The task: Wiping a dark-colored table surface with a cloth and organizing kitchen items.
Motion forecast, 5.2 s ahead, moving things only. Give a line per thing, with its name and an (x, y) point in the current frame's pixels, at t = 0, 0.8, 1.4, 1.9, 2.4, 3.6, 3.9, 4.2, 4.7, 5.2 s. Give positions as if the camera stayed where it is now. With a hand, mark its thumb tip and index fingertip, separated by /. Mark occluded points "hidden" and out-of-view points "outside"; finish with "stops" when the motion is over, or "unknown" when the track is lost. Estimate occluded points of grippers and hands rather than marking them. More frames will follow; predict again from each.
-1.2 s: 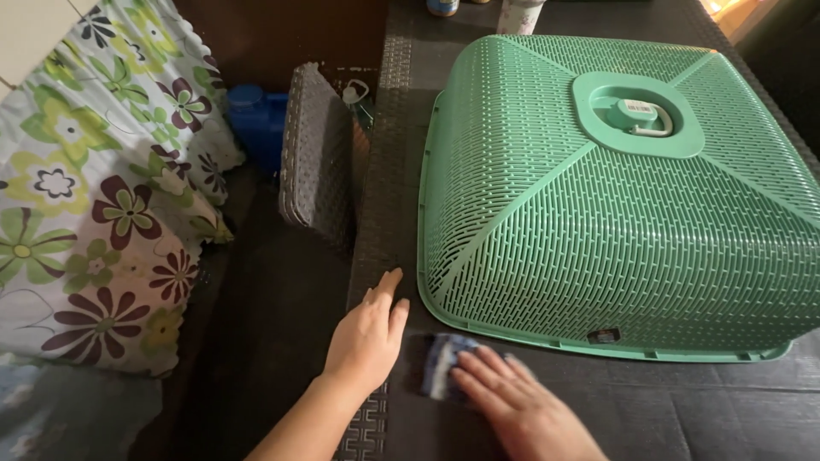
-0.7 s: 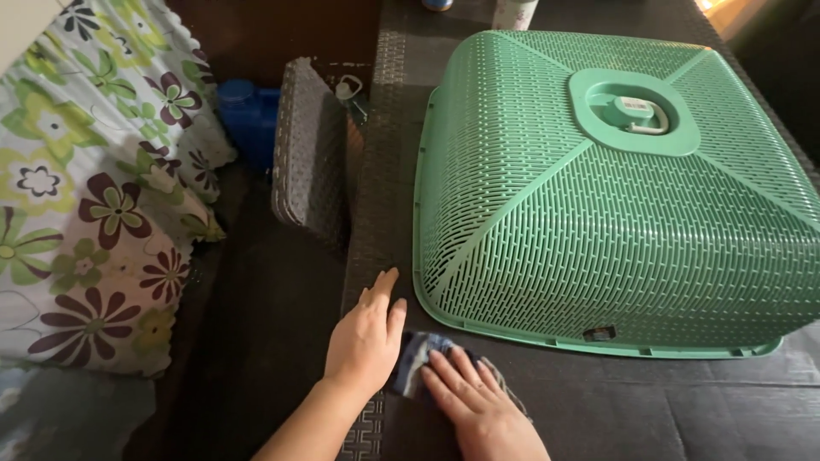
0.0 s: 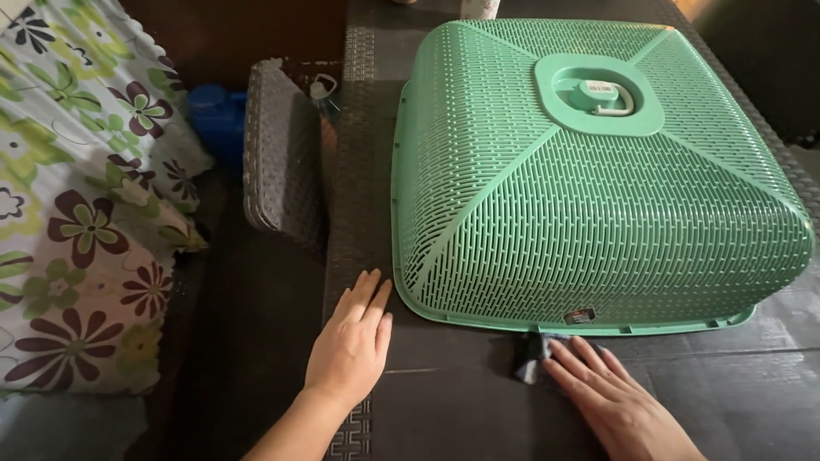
blue patterned cloth: (545, 359) (409, 360) (411, 334) (393, 319) (383, 298) (355, 265) (363, 266) (380, 281) hidden hidden
left hand: (389, 315)/(384, 283) (388, 307)/(389, 278) (392, 304)/(379, 278) (364, 336)/(364, 294) (349, 304)/(357, 259) (334, 261)/(352, 223) (341, 262)/(361, 224) (362, 267)/(376, 237) (377, 253)/(379, 234) (381, 209)/(389, 183)
right hand: (577, 406)/(545, 353) (444, 399)/(406, 357) (406, 369)/(390, 339) (382, 351)/(372, 312) (369, 326)/(366, 287) (335, 292)/(344, 262) (343, 291)/(352, 264) (360, 292)/(369, 276) unknown

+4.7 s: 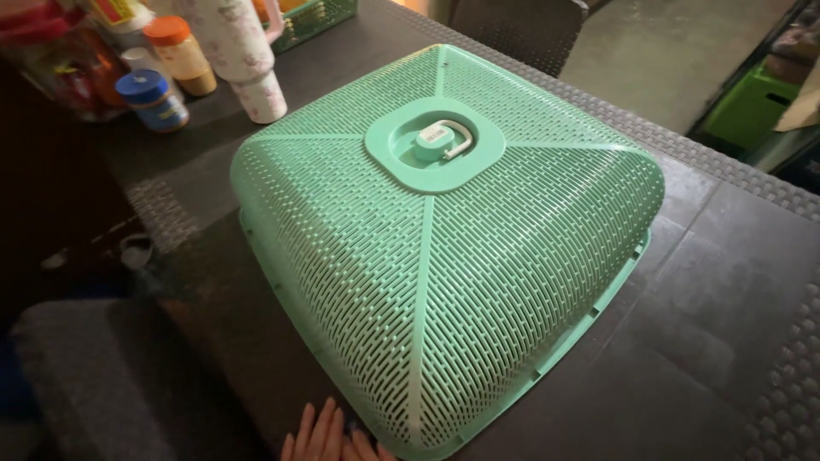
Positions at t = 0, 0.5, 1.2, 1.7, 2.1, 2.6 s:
blue patterned cloth: hidden hidden (327, 350) (306, 345) (274, 339) (274, 339)
green plastic mesh food cover: (438, 237) (438, 237) (438, 237) (438, 237) (455, 243) (454, 256)
left hand: (351, 433)/(337, 410) (330, 397)/(319, 362) (313, 326)/(300, 286) (309, 313)/(290, 275) (283, 219)/(261, 202) (286, 199)/(253, 185)

